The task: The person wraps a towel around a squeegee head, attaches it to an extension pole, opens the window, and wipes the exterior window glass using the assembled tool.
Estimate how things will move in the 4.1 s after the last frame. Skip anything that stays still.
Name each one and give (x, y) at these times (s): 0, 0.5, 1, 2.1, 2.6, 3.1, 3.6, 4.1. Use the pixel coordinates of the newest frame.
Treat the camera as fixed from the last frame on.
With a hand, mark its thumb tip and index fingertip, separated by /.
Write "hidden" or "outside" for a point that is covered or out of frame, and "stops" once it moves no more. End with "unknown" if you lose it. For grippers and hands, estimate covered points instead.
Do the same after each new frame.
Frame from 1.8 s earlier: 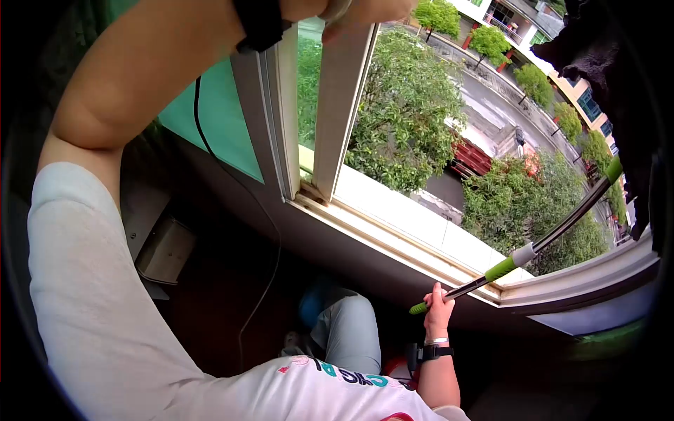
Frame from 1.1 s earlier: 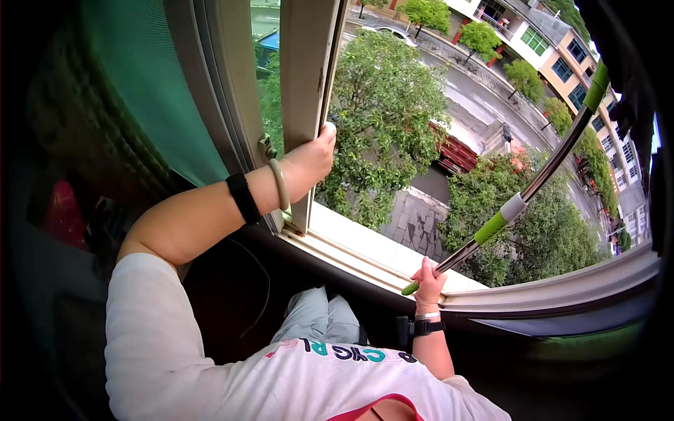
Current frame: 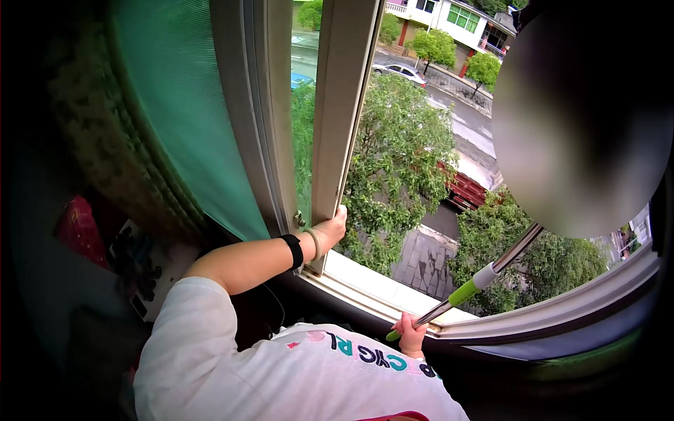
extension pole squeegee wrapped in a dark towel: (485, 277) (475, 273) (466, 218) (503, 159) (571, 177) (633, 154) (641, 124) hidden
left hand: (329, 230)/(331, 216) (335, 251)/(339, 233) (465, 287)/(468, 264) (515, 286)/(538, 237) unknown
right hand: (403, 313)/(403, 329) (392, 312)/(392, 327) (374, 308)/(378, 318) (402, 291)/(403, 295) (471, 279)/(469, 291) (534, 245)/(530, 259) (545, 228)/(541, 238) (614, 143)/(610, 155)

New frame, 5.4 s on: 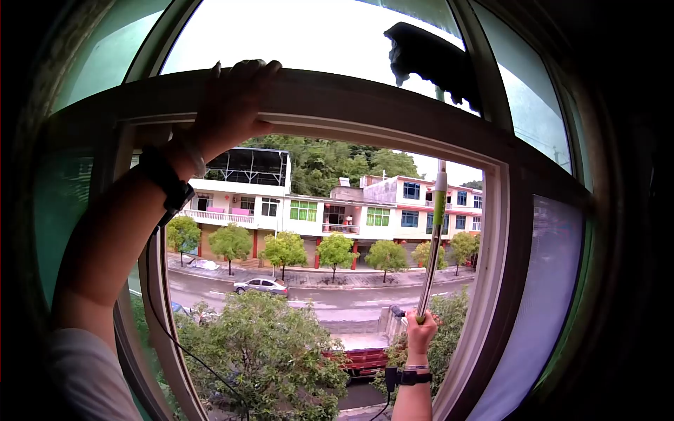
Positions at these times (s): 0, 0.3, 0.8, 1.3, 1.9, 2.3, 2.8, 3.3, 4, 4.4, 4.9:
extension pole squeegee wrapped in a dark towel: (441, 177) (421, 62) (439, 228) (418, 88) (381, 53) (350, 22) (345, 147) (294, 21) (256, 6) (248, 58) (244, 9)
right hand: (410, 311)/(413, 318) (409, 176)/(412, 180) (411, 353)/(416, 360) (407, 243)/(410, 250) (374, 181)/(377, 186) (340, 133)/(341, 136) (333, 273)/(337, 279) (289, 148)/(290, 153) (250, 112)/(254, 114) (244, 249)/(247, 251) (247, 129)/(249, 130)

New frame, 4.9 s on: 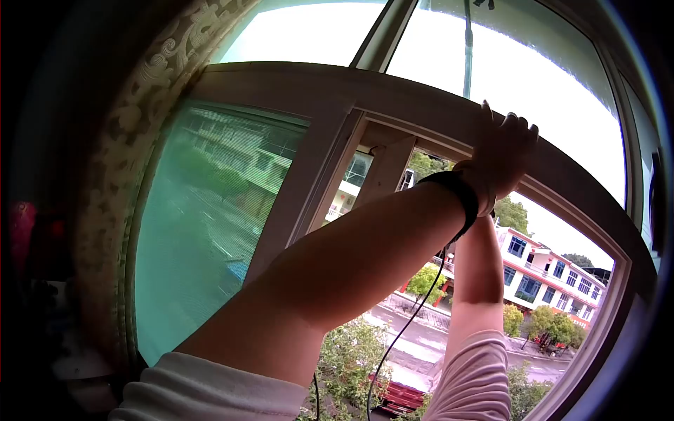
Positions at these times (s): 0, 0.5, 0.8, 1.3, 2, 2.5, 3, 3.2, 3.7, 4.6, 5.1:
extension pole squeegee wrapped in a dark towel: (469, 40) (461, 88) (468, 92) (488, 39) (591, 109) hidden hidden hidden hidden (572, 117) (602, 162)
right hand: (453, 161)/(454, 163) (418, 273)/(421, 271) (429, 245)/(431, 245) (492, 154)/(503, 143) (563, 201)/(574, 190) unknown

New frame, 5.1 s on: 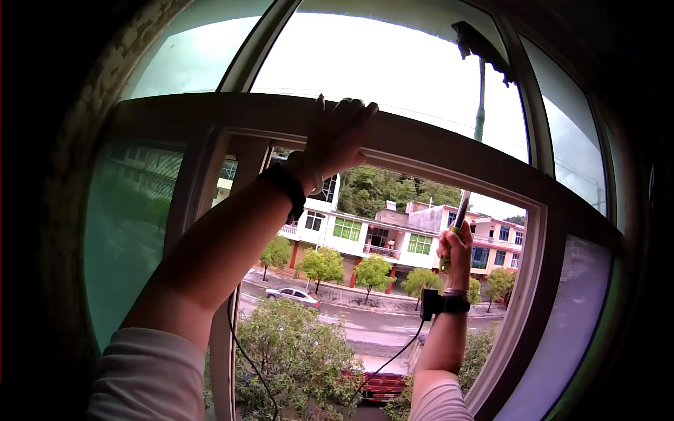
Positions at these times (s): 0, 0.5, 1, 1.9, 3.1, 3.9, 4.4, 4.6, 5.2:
extension pole squeegee wrapped in a dark towel: (480, 119) (346, 92) (411, 113) (469, 198) (497, 149) (454, 129) (419, 182) (400, 86) (367, 191)
right hand: (447, 231)/(451, 229) (354, 239)/(361, 230) (409, 280)/(415, 272) (432, 280)/(435, 290) (471, 291)/(474, 297) (426, 261)/(428, 270) (403, 284)/(405, 292) (392, 212)/(394, 222) (359, 324)/(361, 331)

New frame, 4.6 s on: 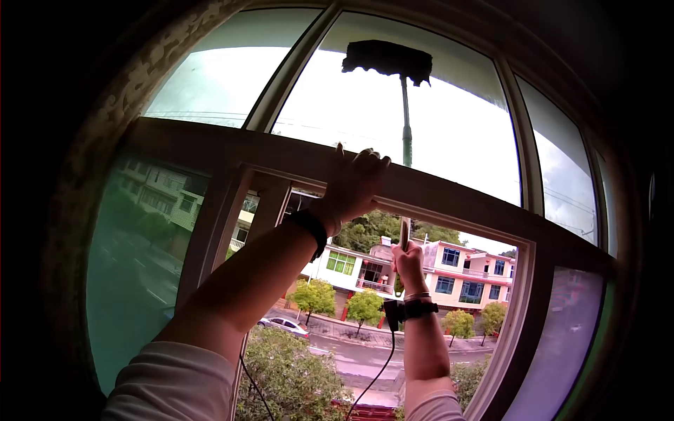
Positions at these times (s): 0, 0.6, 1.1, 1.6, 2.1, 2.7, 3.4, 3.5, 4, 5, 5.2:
extension pole squeegee wrapped in a dark towel: (408, 137) (373, 231) (346, 232) (335, 255) (355, 111) (332, 272) (335, 141) (345, 132) (357, 232) (428, 287) (455, 259)
right hand: (395, 250)/(396, 259) (361, 350)/(363, 357) (334, 319)/(339, 326) (330, 379)/(331, 381) (345, 212)/(348, 220) (329, 391)/(331, 390) (325, 244)/(327, 250) (338, 203)/(339, 207) (338, 319)/(343, 324) (397, 373)/(399, 375) (426, 347)/(428, 349)

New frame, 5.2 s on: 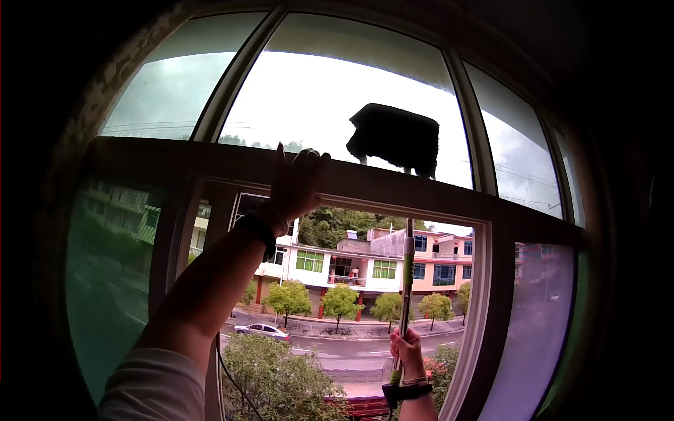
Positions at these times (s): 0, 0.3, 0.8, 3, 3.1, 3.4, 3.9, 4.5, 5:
extension pole squeegee wrapped in a dark towel: (409, 244) (426, 170) (441, 286) hidden hidden (524, 281) (452, 266) (447, 324) (457, 333)
right hand: (393, 333)/(395, 335) (409, 246)/(410, 249) (413, 368)/(415, 369) unknown

